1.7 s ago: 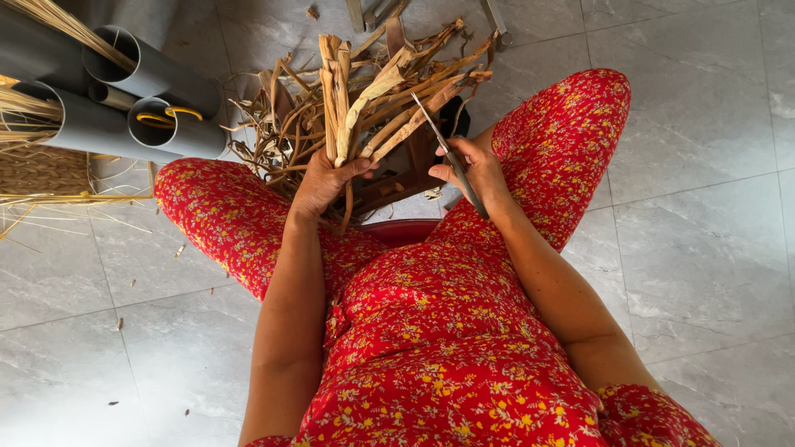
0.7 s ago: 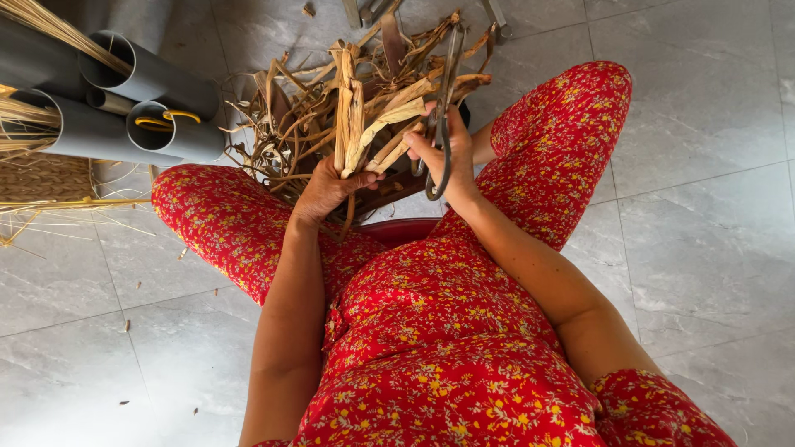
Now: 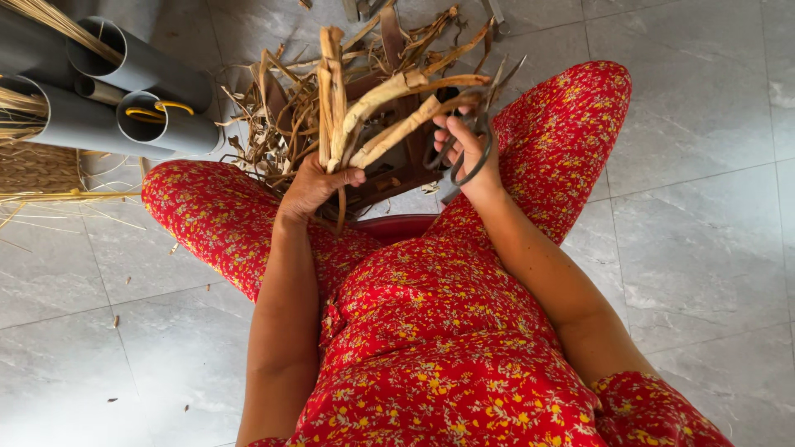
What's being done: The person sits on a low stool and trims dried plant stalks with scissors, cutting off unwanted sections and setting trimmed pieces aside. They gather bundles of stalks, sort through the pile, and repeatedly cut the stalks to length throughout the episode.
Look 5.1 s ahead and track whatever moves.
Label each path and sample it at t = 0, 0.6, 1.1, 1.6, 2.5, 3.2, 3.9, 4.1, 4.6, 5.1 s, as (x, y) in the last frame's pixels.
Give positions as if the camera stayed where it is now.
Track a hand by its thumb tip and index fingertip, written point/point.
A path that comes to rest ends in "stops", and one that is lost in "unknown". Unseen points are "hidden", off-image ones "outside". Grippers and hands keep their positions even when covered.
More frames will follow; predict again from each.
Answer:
large metal scissors with dark handles: (481, 122) (486, 100) (492, 69) (494, 65) (447, 137) (459, 111) (473, 113) (406, 159) (370, 190) (390, 170)
bundle of dried plant stalks: (348, 129) (360, 140) (325, 121) (320, 119) (287, 114) (313, 110) (314, 105) (298, 108) (270, 117) (248, 117)
left hand: (362, 176)/(359, 163) (370, 186)/(366, 174) (349, 153)/(340, 131) (348, 151)/(347, 138) (311, 129)/(313, 125) (335, 142)/(338, 127) (337, 127)/(343, 129) (322, 124)/(326, 114) (296, 124)/(294, 113) (272, 121)/(271, 114)
right hand: (455, 120)/(463, 109) (466, 96)/(474, 76) (445, 83)/(467, 56) (448, 68)/(466, 41) (429, 148)/(429, 134) (434, 118)/(442, 109) (450, 123)/(453, 118) (398, 183)/(402, 160) (383, 196)/(368, 181) (413, 184)/(397, 159)

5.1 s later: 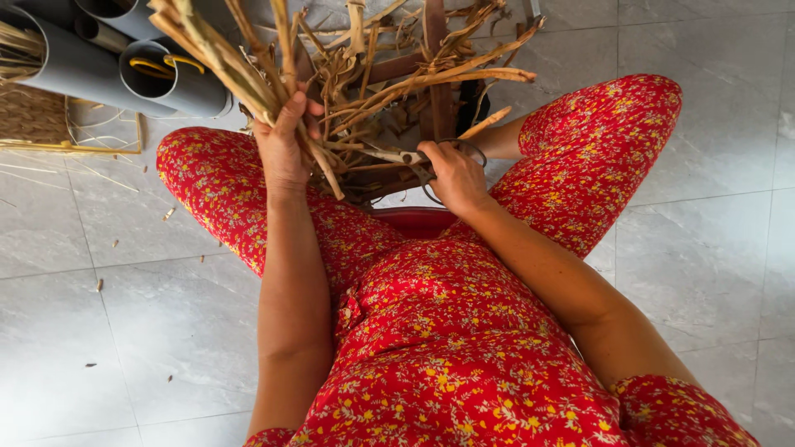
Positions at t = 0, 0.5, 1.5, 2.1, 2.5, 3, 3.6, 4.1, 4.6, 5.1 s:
large metal scissors with dark handles: (412, 159) (417, 145) (533, 86) (557, 65) (502, 130) (516, 118) (518, 122) (509, 124) (511, 113) (504, 116)
bundle of dried plant stalks: (276, 87) (359, 87) (336, 95) (375, 97) (360, 94) (371, 88) (391, 74) (348, 79) (351, 86) (356, 91)
left hand: (301, 94)/(300, 86) (382, 133)/(390, 122) (362, 123)/(362, 122) (399, 134)/(396, 119) (384, 127)/(385, 120) (399, 130)/(391, 110) (400, 105)/(383, 90) (373, 100)/(363, 78) (367, 109)/(359, 93) (374, 121)/(370, 105)
right hand: (434, 176)/(422, 148) (428, 145)/(425, 121) (520, 58)/(538, 65) (517, 79)/(535, 62) (482, 140)/(492, 116) (497, 123)/(495, 129) (514, 114)/(496, 126) (487, 123)/(493, 117) (488, 119)/(499, 111) (479, 129)/(496, 113)

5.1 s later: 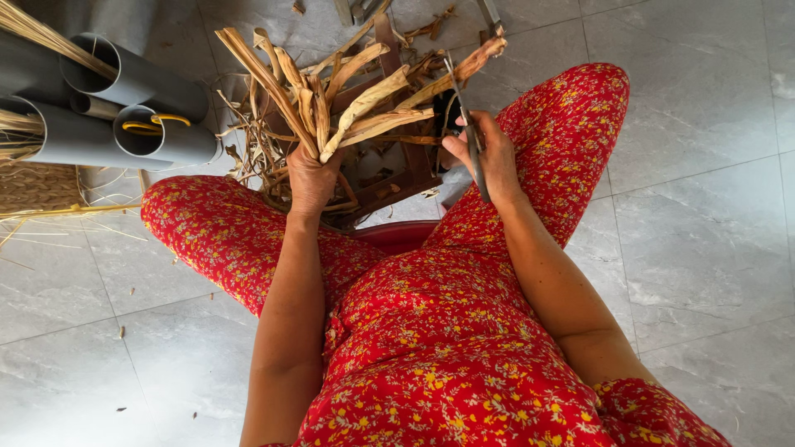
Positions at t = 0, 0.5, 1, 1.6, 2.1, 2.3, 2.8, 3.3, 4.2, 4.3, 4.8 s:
large metal scissors with dark handles: (467, 124) (467, 128) (484, 116) (467, 127) (453, 136) (452, 133) (457, 129) (468, 130) (497, 112) (484, 112) (441, 138)
bundle of dried plant stalks: (323, 122) (317, 116) (312, 108) (354, 116) (315, 114) (318, 117) (331, 120) (333, 117) (331, 108) (310, 105) (320, 115)
left hand: (345, 147)/(338, 133) (345, 139)/(338, 127) (336, 127)/(330, 124) (358, 140)/(347, 126) (339, 140)/(338, 130) (341, 146)/(341, 138) (352, 154)/(351, 142) (359, 153)/(356, 140) (355, 136)/(346, 126) (335, 131)/(332, 117) (342, 137)/(331, 122)
right hand: (444, 140)/(460, 122) (445, 138)/(455, 132) (467, 122)/(466, 133) (452, 127)/(452, 139) (434, 144)/(437, 132) (435, 143)/(437, 132) (441, 141)/(446, 142) (450, 135)/(453, 142) (489, 110)/(476, 118) (470, 121)/(466, 123) (423, 157)/(432, 133)

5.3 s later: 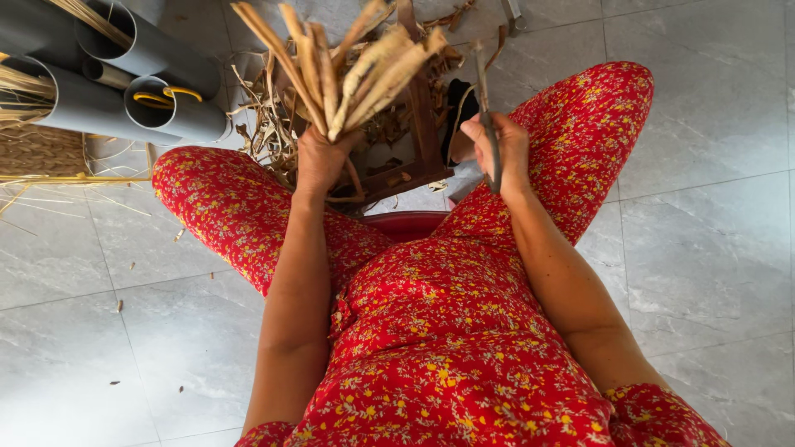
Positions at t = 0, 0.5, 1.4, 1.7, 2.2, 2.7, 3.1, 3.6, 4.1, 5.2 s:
large metal scissors with dark handles: (487, 118) (454, 124) (362, 138) (371, 138) (428, 86) (458, 67) (505, 64) (481, 72) (445, 80) (456, 35)
bundle of dried plant stalks: (335, 99) (285, 91) (255, 117) (278, 112) (294, 117) (195, 116) (78, 129) (41, 121) (26, 86) outside
left hand: (356, 130)/(346, 115) (318, 103)/(314, 100) (287, 131)/(278, 118) (317, 135)/(311, 125) (325, 146)/(316, 131) (243, 133)/(226, 114) (73, 100)/(46, 85) outside outside outside
right hand: (467, 126)/(470, 128) (436, 131)/(442, 139) (355, 164)/(365, 131) (363, 163)/(371, 130) (407, 106)/(413, 79) (438, 79)/(435, 80) (502, 60)/(484, 73) (465, 76)/(463, 82) (432, 99)/(428, 86) (431, 57)/(441, 38)

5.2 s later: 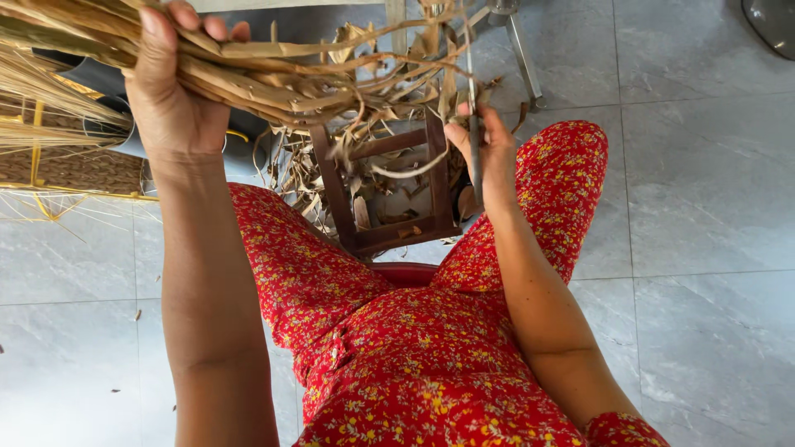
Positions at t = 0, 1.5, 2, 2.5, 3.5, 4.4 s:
large metal scissors with dark handles: (473, 114) (431, 133) (457, 127) (434, 115) (420, 127) (405, 156)
bundle of dried plant stalks: (217, 65) (269, 43) (263, 40) (270, 43) (245, 52) (244, 57)
left hand: (145, 21)/(173, 18) (245, 16)/(263, 1) (252, 14)/(278, 8) (263, 20)/(282, 11) (225, 29)/(245, 10) (212, 35)/(228, 15)
right hand: (449, 130)/(460, 115) (447, 139)/(413, 137) (461, 139)/(436, 135) (450, 120)/(417, 122) (434, 137)/(403, 138) (422, 168)/(387, 167)

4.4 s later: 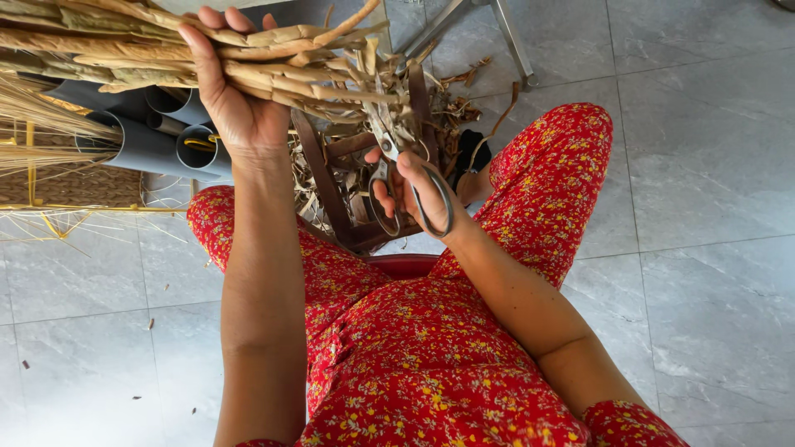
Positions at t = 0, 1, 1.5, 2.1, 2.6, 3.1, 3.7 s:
large metal scissors with dark handles: (389, 147) (418, 139) (380, 180) (377, 160) (387, 152) (420, 165) (388, 160)
bundle of dried plant stalks: (217, 60) (227, 70) (204, 83) (210, 86) (216, 90) (209, 87) (217, 92)
left hand: (182, 41)/(196, 19) (176, 63)/(192, 44) (129, 77)/(155, 64) (169, 85)/(189, 71) (183, 85)/(206, 72) (155, 77)/(173, 64) (179, 80)/(200, 65)
right hand: (405, 157)/(373, 159) (412, 157)/(398, 150) (385, 200)/(366, 192) (379, 188)/(368, 183) (399, 163)/(369, 157) (427, 180)/(403, 180) (396, 170)/(375, 177)

